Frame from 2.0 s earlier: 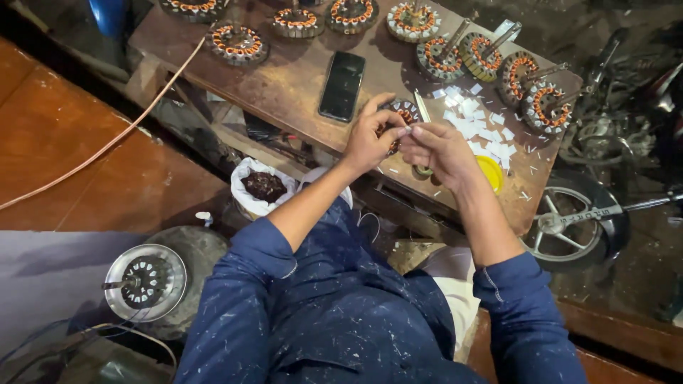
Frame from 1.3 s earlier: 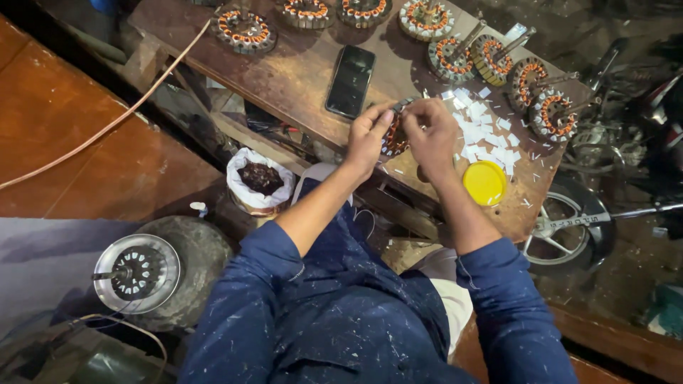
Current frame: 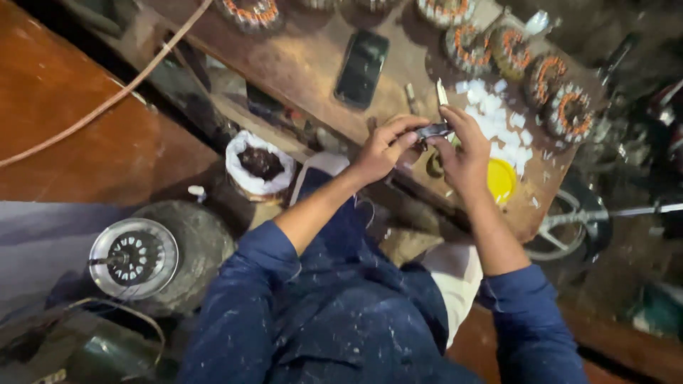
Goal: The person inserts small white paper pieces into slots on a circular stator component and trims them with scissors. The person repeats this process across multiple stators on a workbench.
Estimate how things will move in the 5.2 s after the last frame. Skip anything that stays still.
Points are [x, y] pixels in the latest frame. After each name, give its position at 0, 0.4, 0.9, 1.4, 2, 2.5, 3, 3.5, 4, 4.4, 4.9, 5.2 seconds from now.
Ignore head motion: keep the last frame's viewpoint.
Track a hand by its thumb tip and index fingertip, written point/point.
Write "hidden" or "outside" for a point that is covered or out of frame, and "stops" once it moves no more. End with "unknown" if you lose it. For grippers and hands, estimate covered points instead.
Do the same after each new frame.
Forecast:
copper-wound stator with white inserts: [428, 132] [432, 149] [410, 113] [428, 104] [414, 119] [414, 119] [414, 119] [418, 110] [418, 115] [403, 112] stops
small white paper piece: hidden hidden hidden [450, 111] [429, 91] [436, 101] [436, 99] [438, 107] [436, 103] [417, 99] hidden hidden
left hand: [412, 132]/[422, 117] [425, 158]/[438, 136] [399, 93]/[410, 84] [445, 119]/[447, 98] [429, 92]/[433, 79] [433, 102]/[437, 94] [431, 101]/[438, 91] [432, 109]/[438, 96] [429, 108]/[438, 92] [393, 98]/[404, 86] [395, 95]/[402, 78] [399, 95]/[409, 84]
right hand: [429, 137]/[441, 109] [440, 156]/[447, 140] [485, 128]/[484, 113] [466, 114]/[460, 111] [431, 159]/[452, 122] [404, 176]/[440, 120] [420, 165]/[452, 120] [444, 119]/[437, 110] [439, 109]/[435, 106] [424, 104]/[426, 102] [411, 99]/[415, 97] [412, 98]/[416, 96]

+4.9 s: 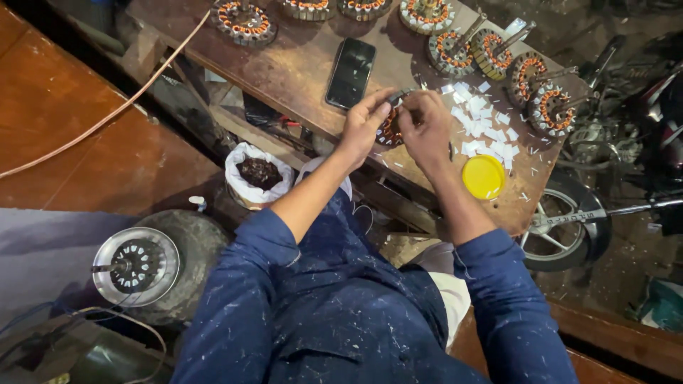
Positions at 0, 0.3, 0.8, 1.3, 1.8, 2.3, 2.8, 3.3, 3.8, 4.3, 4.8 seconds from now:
copper-wound stator with white inserts: [393, 119] [395, 120] [398, 118] [409, 121] [419, 115] [412, 123] [412, 123] [412, 123] [405, 122] [403, 119] [393, 121]
green-handled scissors: [442, 132] [442, 132] [442, 132] [442, 132] [442, 132] [445, 124] [425, 137] [444, 130] [437, 136] stops
small white paper piece: hidden hidden hidden hidden [444, 118] [416, 90] [420, 101] [427, 108] [424, 114] [421, 98] hidden
left hand: [390, 105]/[396, 89] [393, 104]/[403, 93] [393, 104]/[402, 94] [401, 103]/[394, 94] [430, 120]/[426, 99] [412, 94]/[415, 83] [416, 103]/[420, 95] [419, 114]/[422, 104] [418, 119]/[422, 110] [397, 103]/[401, 86] [387, 106]/[399, 96]
right hand: [405, 107]/[409, 104] [406, 106]/[409, 104] [405, 106]/[406, 101] [475, 115]/[478, 100] [454, 119]/[452, 118] [439, 151]/[448, 127] [401, 173]/[430, 121] [435, 153]/[439, 123] [431, 120]/[421, 112] [423, 106]/[428, 107] [401, 114]/[405, 112]

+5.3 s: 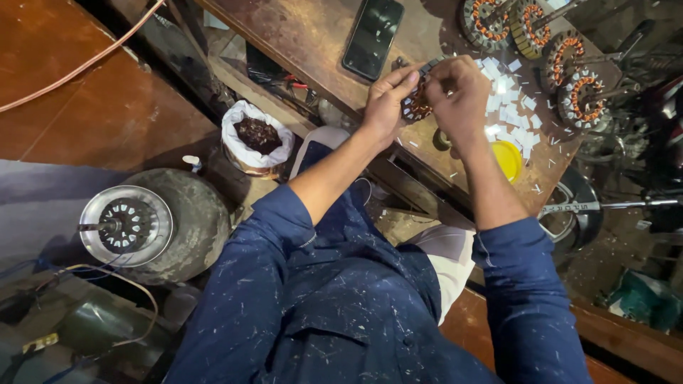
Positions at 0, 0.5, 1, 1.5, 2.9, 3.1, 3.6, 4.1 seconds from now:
copper-wound stator with white inserts: [423, 92] [427, 91] [446, 104] [433, 124] [424, 10] stops
dark copper-wound stator: [487, 22] [487, 22] [487, 22] [487, 22] [486, 33] [487, 26] [448, 80] [433, 77]
left hand: [415, 75]/[428, 65] [416, 73]/[427, 66] [437, 109]/[442, 78] [442, 84]/[440, 94] [473, 60]/[493, 41] [479, 52]/[484, 47] [437, 80]/[442, 60] [415, 90]/[403, 45]
right hand: [432, 79]/[436, 78] [431, 85]/[433, 81] [450, 110]/[463, 88] [440, 139]/[454, 121] [444, 165]/[463, 155] [446, 165]/[464, 156] [480, 157]/[501, 146] [479, 117]/[490, 70]

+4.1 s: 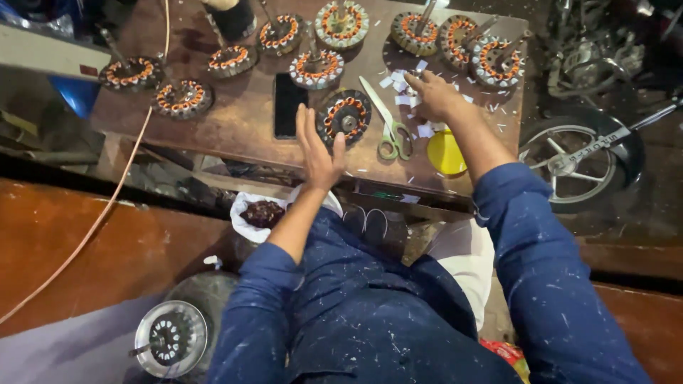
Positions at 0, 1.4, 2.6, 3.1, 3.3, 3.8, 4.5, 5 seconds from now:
green-handled scissors: [390, 124] [390, 124] [380, 122] [399, 213] [398, 204] [401, 204] [402, 206] [407, 203]
white paper slip: hidden [400, 132] [357, 153] [375, 165] [377, 173] [381, 175] [372, 155] [385, 167]
left hand: [337, 135]/[307, 110] [399, 141]/[398, 130] [355, 157]/[356, 146] [377, 168]/[379, 159] [384, 173]/[386, 164] [391, 175]/[392, 167] [380, 159]/[379, 142] [391, 169]/[393, 141]
right hand: [419, 117]/[405, 77] [406, 132]/[407, 125] [381, 143]/[391, 117] [389, 237]/[398, 188] [388, 235]/[399, 184] [388, 237]/[406, 186] [391, 237]/[407, 196] [392, 235]/[410, 187]

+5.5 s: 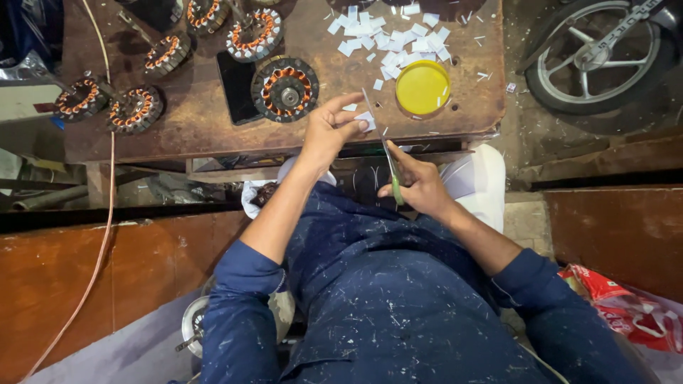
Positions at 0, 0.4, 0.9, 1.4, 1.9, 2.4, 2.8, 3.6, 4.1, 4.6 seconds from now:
green-handled scissors: [388, 156] [386, 157] [387, 152] [437, 143] [422, 164] [395, 150] [415, 132] [436, 156] [431, 162] [413, 153]
white paper slip: [365, 122] [365, 121] [368, 120] [348, 104] hidden hidden hidden hidden hidden hidden
small white paper piece: hidden hidden hidden hidden [385, 78] [382, 112] hidden hidden hidden hidden
left hand: [364, 126]/[363, 99] [364, 124]/[367, 114] [366, 124]/[369, 115] [350, 45]/[346, 36] [385, 81]/[387, 67] [381, 117]/[384, 106] [351, 79]/[341, 60] [368, 29]/[368, 29] [370, 18]/[373, 4] [366, 55]/[372, 43]
right hand: [383, 194]/[390, 141] [378, 194]/[387, 136] [381, 190]/[387, 139] [419, 182]/[442, 131] [406, 192]/[427, 138] [382, 188]/[400, 128] [399, 173]/[422, 123] [416, 194]/[442, 147] [413, 199]/[438, 155] [398, 192]/[419, 146]

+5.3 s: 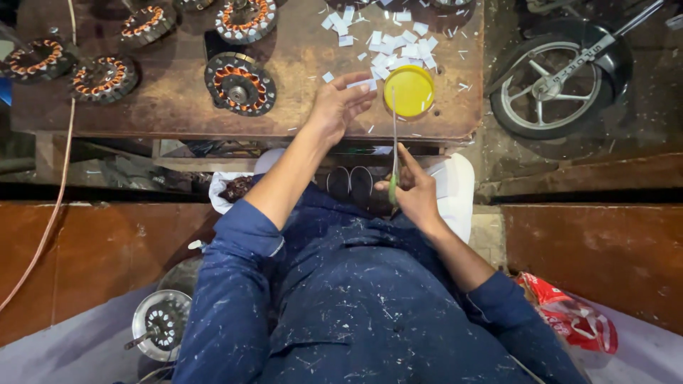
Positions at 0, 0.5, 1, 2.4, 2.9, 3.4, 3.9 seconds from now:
green-handled scissors: [395, 153] [382, 134] [384, 139] [391, 141] [381, 144] [388, 141] [381, 142]
white paper strip: [362, 85] [365, 98] [366, 105] [354, 101] [362, 104] [357, 104] [366, 101]
left hand: [365, 86]/[367, 75] [370, 99]/[373, 90] [371, 107]/[373, 98] [360, 102]/[361, 93] [367, 106]/[369, 97] [360, 102]/[363, 93] [368, 103]/[369, 94]
right hand: [378, 186]/[401, 142] [366, 172]/[388, 117] [370, 175]/[388, 128] [374, 176]/[395, 130] [366, 176]/[385, 124] [373, 170]/[395, 127] [366, 177]/[385, 125]

